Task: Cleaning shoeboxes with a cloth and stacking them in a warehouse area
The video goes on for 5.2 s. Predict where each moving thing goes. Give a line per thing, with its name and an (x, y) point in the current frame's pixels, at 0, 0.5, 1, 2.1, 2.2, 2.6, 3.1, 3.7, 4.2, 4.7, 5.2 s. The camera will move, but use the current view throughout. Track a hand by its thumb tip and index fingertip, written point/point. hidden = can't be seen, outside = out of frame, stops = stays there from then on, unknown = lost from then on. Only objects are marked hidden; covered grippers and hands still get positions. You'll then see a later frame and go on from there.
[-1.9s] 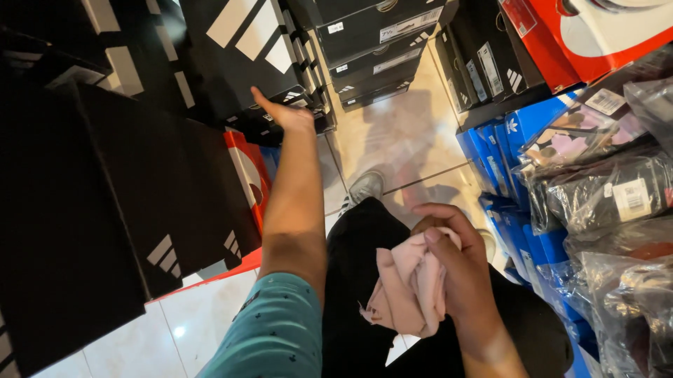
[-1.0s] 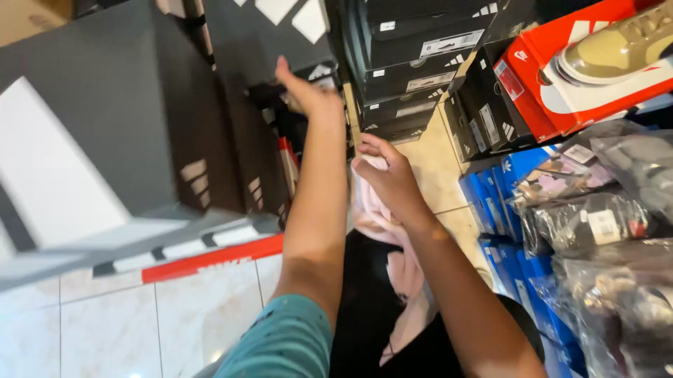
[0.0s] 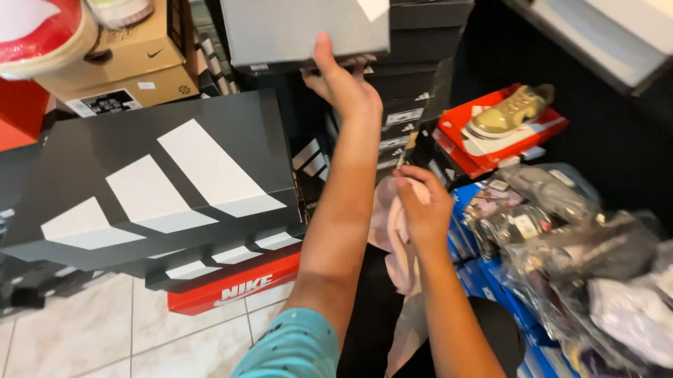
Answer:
pink cloth: (400, 242) outside hidden outside outside (419, 364) outside outside outside outside (519, 376)
black Adidas shoebox: (305, 29) (515, 182) outside outside outside outside outside outside outside outside outside
left hand: (318, 47)/(311, 48) (387, 258)/(411, 230) (363, 369)/(376, 338) (445, 338)/(457, 318) (444, 330)/(452, 321) (428, 301)/(435, 286) (411, 299)/(421, 301) (410, 292)/(418, 299) (402, 284)/(410, 290) (404, 295)/(413, 300) outside
right hand: (402, 187)/(406, 174) outside outside outside outside outside/(401, 376) outside outside outside outside (503, 375)/(517, 331)

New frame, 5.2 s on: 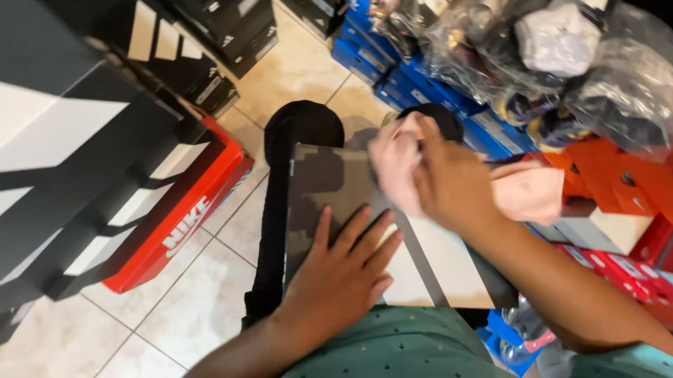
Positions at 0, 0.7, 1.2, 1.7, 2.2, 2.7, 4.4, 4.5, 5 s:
pink cloth: (431, 168) (331, 170) (500, 155) (390, 279) (323, 157) (259, 296) (245, 247) (348, 160) (364, 84)
black Adidas shoebox: (394, 231) (394, 238) (405, 229) (402, 214) (389, 210) (389, 216) (392, 196) (404, 195) (403, 185)
left hand: (389, 282)/(393, 233) (392, 282)/(392, 232) (398, 275)/(401, 225) (384, 286)/(405, 259) (298, 154)/(303, 144) (321, 218)/(309, 241) (338, 187)/(240, 143) (401, 159)/(371, 159) (361, 11)/(354, 2)
right hand: (418, 175)/(416, 126) (318, 159)/(306, 156) (517, 153)/(516, 170) (440, 322)/(415, 280) (452, 184)/(462, 143) (455, 187)/(466, 143) (565, 149)/(555, 133) (527, 150)/(544, 120) (526, 149)/(536, 131)

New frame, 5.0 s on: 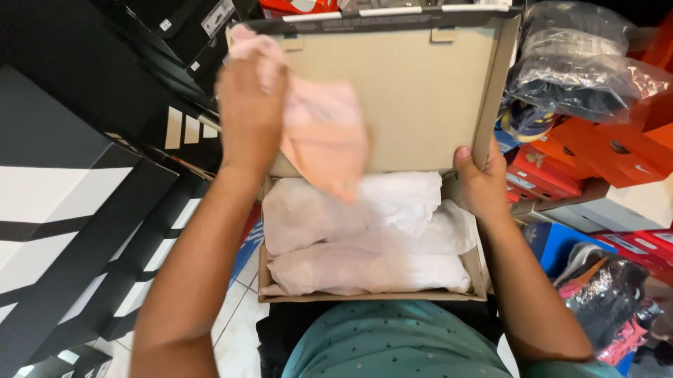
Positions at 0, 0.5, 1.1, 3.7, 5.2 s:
pink cloth: (313, 121) (349, 125) (428, 150) (287, 293) outside
black Adidas shoebox: (373, 194) (369, 198) (357, 202) (422, 177) (113, 289)
left hand: (297, 73)/(290, 68) (334, 85)/(337, 88) (451, 115)/(445, 120) (255, 301)/(245, 248) outside
right hand: (461, 142)/(464, 125) (459, 142)/(459, 131) (452, 149)/(452, 135) (480, 205)/(467, 179) (120, 271)/outside

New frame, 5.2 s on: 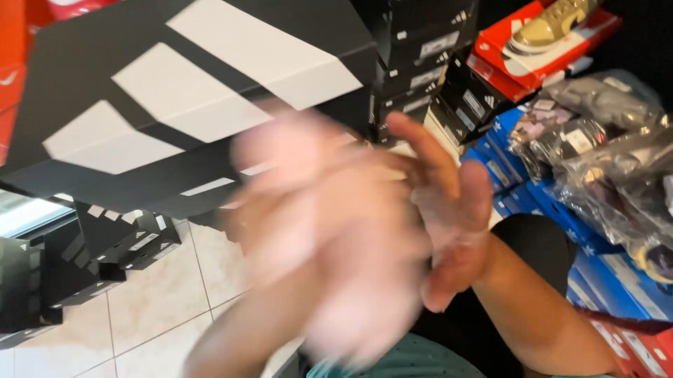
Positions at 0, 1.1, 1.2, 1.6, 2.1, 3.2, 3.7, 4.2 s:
pink cloth: (331, 231) (464, 188) (458, 186) (452, 192) (448, 197) (448, 197) (524, 186) outside
black Adidas shoebox: hidden (305, 125) (301, 123) (306, 122) (304, 112) outside (434, 96) (571, 241)
left hand: (285, 234)/(307, 190) (311, 159)/(322, 160) (306, 159)/(319, 159) (311, 144)/(314, 147) (313, 132)/(309, 155) outside outside (477, 274)/(470, 238)
right hand: (445, 252)/(434, 141) (476, 186)/(468, 173) (472, 184)/(463, 173) (464, 187)/(455, 180) (459, 190)/(450, 178) (450, 180)/(442, 166) (544, 173)/(540, 148) (604, 289)/(621, 247)

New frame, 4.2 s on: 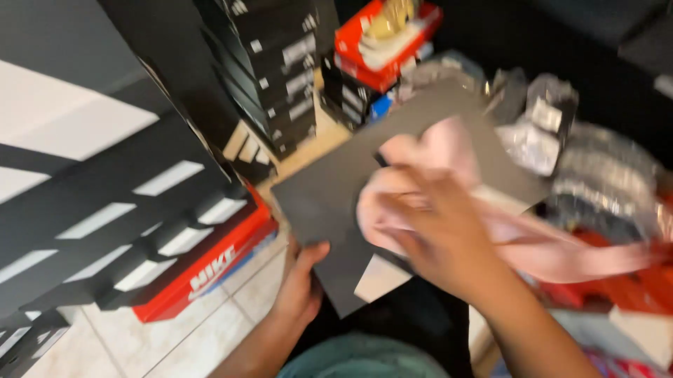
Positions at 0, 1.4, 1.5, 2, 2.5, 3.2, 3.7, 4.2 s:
pink cloth: (452, 194) (351, 228) (363, 235) (382, 231) (373, 202) (388, 187) (434, 205) (438, 208)
black Adidas shoebox: (394, 194) (401, 254) (385, 256) (371, 258) (372, 243) (369, 246) (360, 252) (364, 248)
left hand: (324, 249)/(321, 217) (326, 255)/(324, 240) (333, 247)/(330, 236) (309, 256)/(311, 231) (309, 255)/(308, 228) (316, 251)/(301, 231) (318, 255)/(300, 231) (312, 265)/(300, 236)
right hand: (398, 229)/(389, 191) (324, 246)/(311, 244) (351, 284)/(321, 260) (365, 264)/(340, 263) (356, 236)/(331, 217) (336, 208)/(328, 185) (412, 236)/(421, 198) (431, 244)/(427, 214)

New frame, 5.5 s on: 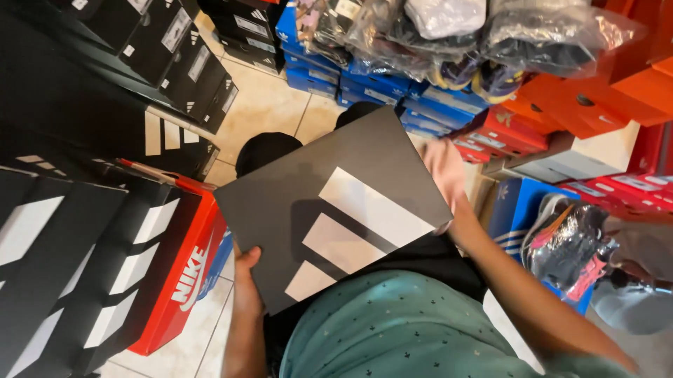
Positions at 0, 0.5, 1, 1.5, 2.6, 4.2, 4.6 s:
pink cloth: (444, 173) (421, 178) (386, 218) (322, 299) (218, 206) hidden hidden
black Adidas shoebox: (331, 210) (317, 187) (304, 181) (302, 174) (324, 198) hidden hidden
left hand: (254, 255)/(251, 222) (250, 227)/(262, 218) (241, 242)/(247, 228) (250, 248)/(242, 215) (253, 230)/(241, 217) unknown
right hand: (445, 196)/(436, 187) (417, 202)/(431, 200) (389, 203)/(391, 192) (350, 292)/(338, 288) (349, 166)/(345, 122) unknown

